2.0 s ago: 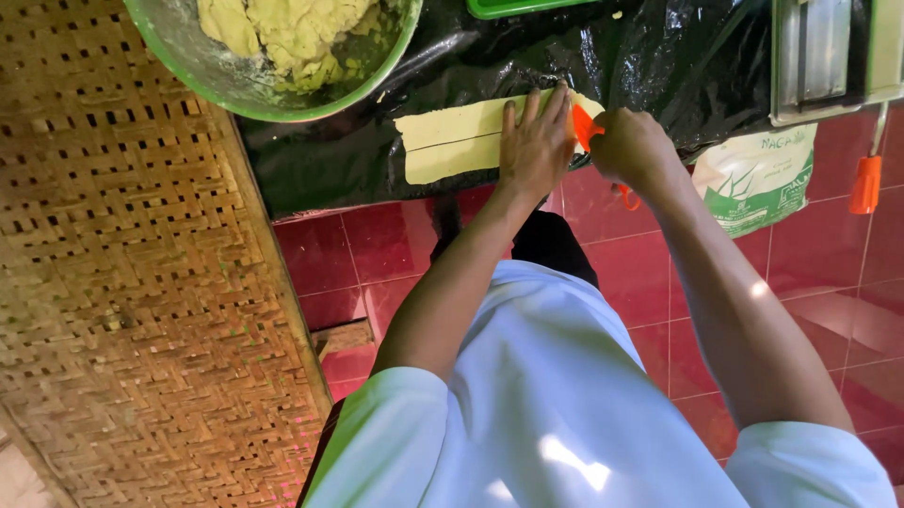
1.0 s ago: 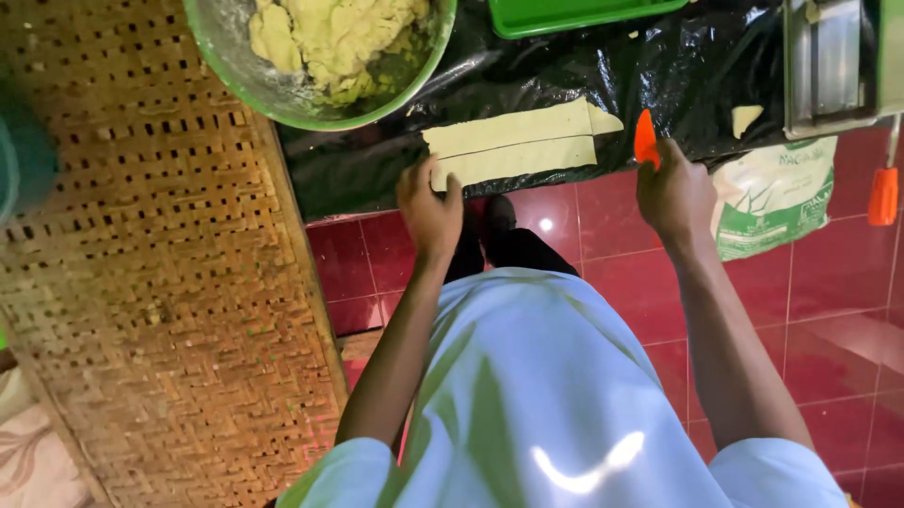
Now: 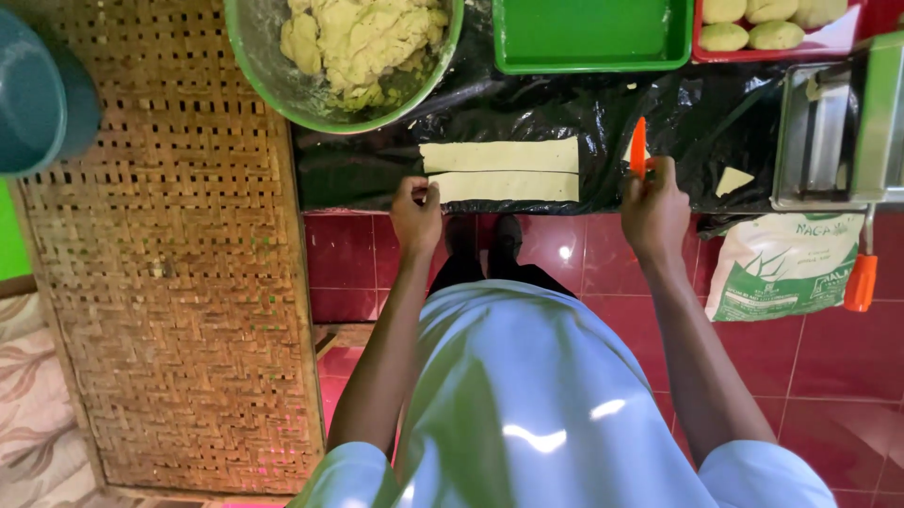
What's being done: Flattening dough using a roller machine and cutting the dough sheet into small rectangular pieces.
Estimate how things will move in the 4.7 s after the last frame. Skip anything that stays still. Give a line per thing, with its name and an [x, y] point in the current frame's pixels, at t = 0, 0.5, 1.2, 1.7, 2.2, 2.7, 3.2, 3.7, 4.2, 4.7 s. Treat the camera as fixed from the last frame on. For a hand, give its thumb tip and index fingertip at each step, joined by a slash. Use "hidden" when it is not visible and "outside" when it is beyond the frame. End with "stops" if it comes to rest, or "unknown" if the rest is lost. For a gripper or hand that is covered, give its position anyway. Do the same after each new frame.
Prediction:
orange plastic knife: [638, 152] [572, 165] [507, 175] [486, 174] [592, 137] [613, 118] [602, 121] [592, 105] [642, 131] [636, 139]
long dough strip: [504, 186] [501, 187] [422, 194] [405, 195] [397, 190] stops
long dough strip: [500, 157] [500, 157] [500, 157] [500, 157] [512, 158] [515, 150] [508, 148] [492, 144] [535, 151] [537, 151]
triangular dough scrap: [629, 151] [649, 145] stops
left hand: [436, 183]/[428, 184] [435, 192]/[433, 188] [354, 186]/[355, 185] [334, 196]/[332, 188] [378, 186]/[374, 181] [448, 163]/[435, 140] [442, 147]/[439, 133] [427, 142]/[425, 137] [456, 144]/[456, 138] [452, 151]/[447, 140]
right hand: [632, 177]/[645, 172] [560, 192]/[582, 189] [482, 197]/[485, 198] [475, 193]/[479, 192] [577, 161]/[593, 154] [587, 138]/[588, 143] [574, 143]/[575, 147] [552, 135]/[553, 136] [613, 151]/[611, 150] [625, 159]/[641, 154]

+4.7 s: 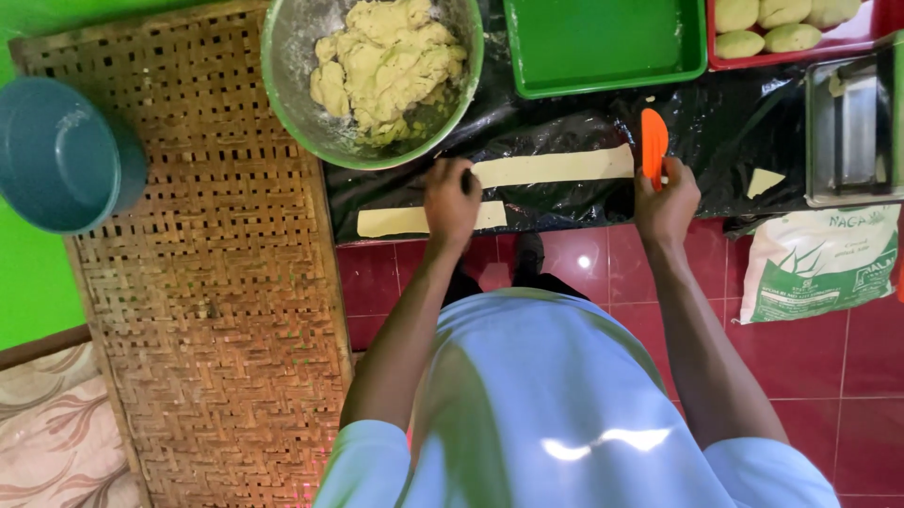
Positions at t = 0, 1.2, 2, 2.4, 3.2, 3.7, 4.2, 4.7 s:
orange plastic knife: [654, 150] [406, 210] [364, 213] [362, 215] [350, 233] [374, 249] [369, 214] [374, 214]
long dough strip: [554, 168] [522, 160] stops
left hand: [472, 176]/[466, 166] [350, 240]/[342, 223] [346, 238]/[337, 214] [341, 240]/[335, 213] [349, 243]/[343, 213] [350, 247]/[334, 214] [358, 232]/[339, 214] [365, 233]/[358, 210]
right hand: [644, 170]/[659, 164] [417, 225]/[425, 219] [368, 228]/[372, 209] [368, 228]/[370, 208] [345, 247]/[366, 241] [380, 263]/[385, 252] [375, 226]/[376, 208] [379, 223]/[378, 211]

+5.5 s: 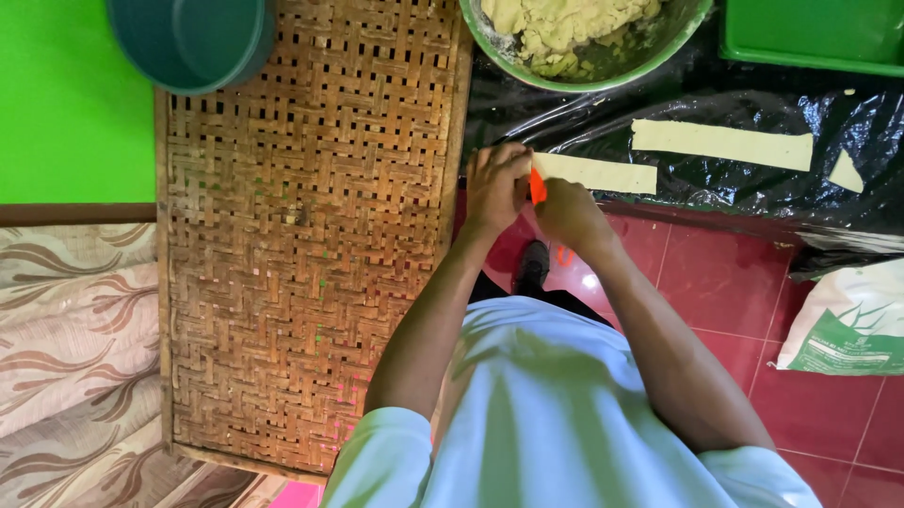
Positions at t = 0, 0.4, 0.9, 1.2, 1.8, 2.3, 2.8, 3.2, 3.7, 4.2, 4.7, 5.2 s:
orange plastic knife: [537, 188] [562, 176] [563, 157] [561, 158] [552, 158] [548, 223] [586, 163] [581, 162] [584, 161] [570, 224] [615, 168] [610, 166]
left hand: [524, 175]/[532, 153] [529, 177]/[530, 151] [533, 178]/[526, 150] [534, 179]/[532, 149] [540, 176]/[547, 160] [540, 180]/[545, 155] [549, 178]/[545, 148] [548, 182]/[543, 154] [564, 184]/[573, 161] [566, 188]/[571, 159] [573, 189]/[571, 161] [575, 190]/[571, 157]
right hand: [540, 207]/[547, 200] [567, 199]/[567, 186] [570, 172]/[563, 158] [567, 172]/[562, 157] [549, 178]/[557, 170] [560, 239]/[558, 223] [591, 176]/[589, 162] [588, 176]/[584, 165] [586, 173]/[587, 166] [578, 229]/[578, 222] [621, 180]/[623, 166] [617, 178]/[616, 167]

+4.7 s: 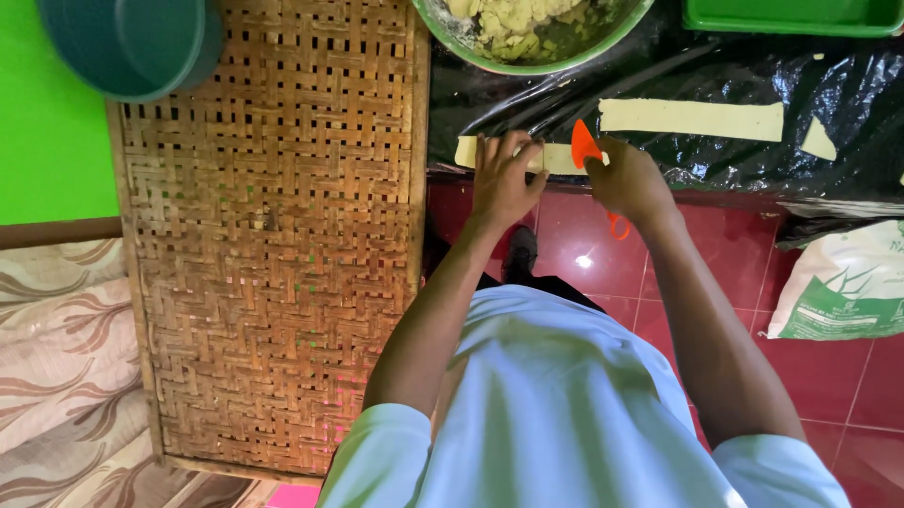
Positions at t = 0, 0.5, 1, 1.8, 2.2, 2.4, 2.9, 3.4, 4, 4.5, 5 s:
orange plastic knife: [585, 148] [580, 147] [576, 148] [567, 219] [605, 167] [606, 156] [600, 155] [598, 154] [566, 242] [612, 159] [611, 161]
left hand: [546, 173]/[541, 144] [548, 173]/[540, 141] [550, 169]/[545, 135] [560, 176]/[563, 149] [562, 177]/[564, 152] [560, 176]/[563, 150] [562, 176]/[565, 149] [578, 178]/[588, 152] [575, 177]/[580, 149] stops
right hand: [591, 160]/[593, 145] [587, 158]/[587, 146] [583, 158]/[583, 152] [573, 217]/[577, 226] [611, 179]/[607, 174] [615, 165]/[609, 161] [607, 164]/[602, 162] [604, 164]/[600, 159] [575, 244]/[579, 249] [620, 169]/[622, 173] [618, 166]/[615, 171]

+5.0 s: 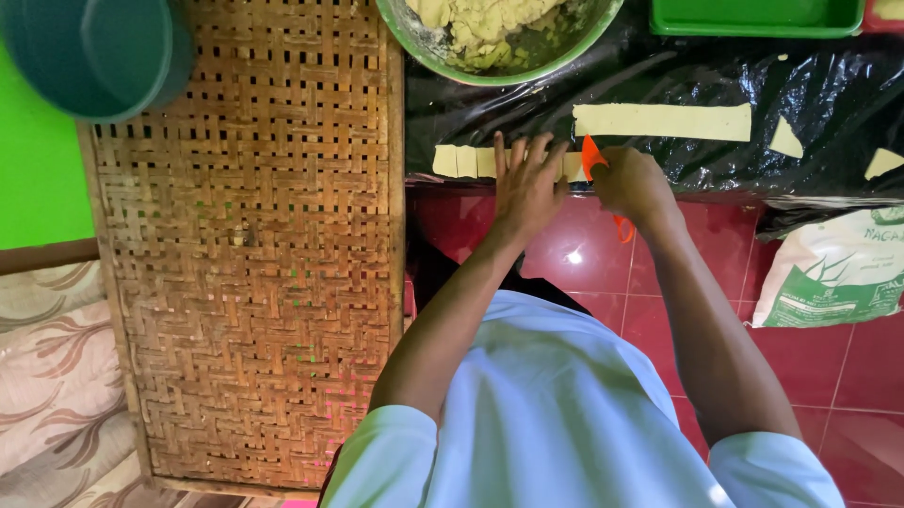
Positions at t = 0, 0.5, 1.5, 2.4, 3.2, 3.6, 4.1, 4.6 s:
orange plastic knife: [592, 159] [582, 175] [598, 292] [610, 121] [594, 115] [594, 145] [617, 109] [615, 109]
left hand: [562, 181]/[564, 146] [568, 178]/[579, 159] [576, 186]/[582, 165] [581, 140]/[579, 114] [577, 135]/[585, 102] [578, 135]/[582, 104] [570, 135]/[579, 101] [586, 129]/[591, 95]
right hand: [599, 164]/[596, 169] [592, 192]/[594, 196] [601, 300]/[596, 304] [616, 132]/[620, 118] [600, 124]/[604, 121] [603, 152]/[602, 139] [623, 118]/[623, 104] [623, 118]/[621, 111]

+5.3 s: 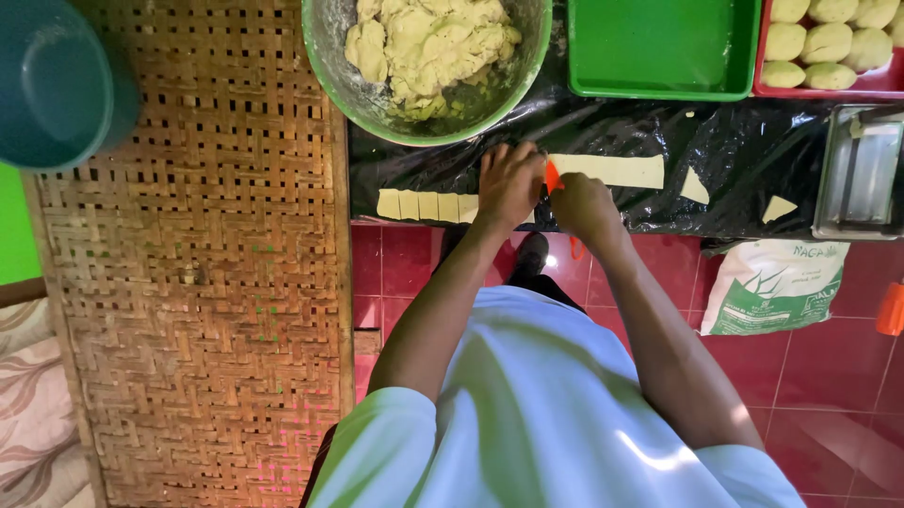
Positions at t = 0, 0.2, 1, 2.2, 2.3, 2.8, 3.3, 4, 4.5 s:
orange plastic knife: [552, 179] [558, 208] [577, 162] [572, 183] [572, 195] [603, 169] [596, 167] [595, 165] [587, 161]
left hand: [538, 179]/[543, 158] [541, 182]/[546, 157] [541, 187]/[540, 155] [560, 182]/[565, 156] [561, 183]/[565, 156] [559, 188]/[562, 161] [558, 190]/[564, 153] [566, 189]/[574, 160] [569, 186]/[578, 163]
right hand: [556, 190]/[563, 196] [565, 208]/[569, 207] [584, 173]/[581, 167] [574, 197]/[577, 202] [575, 207]/[575, 210] [611, 178]/[613, 164] [604, 177]/[601, 169] [601, 170]/[597, 169] [588, 170]/[592, 168]

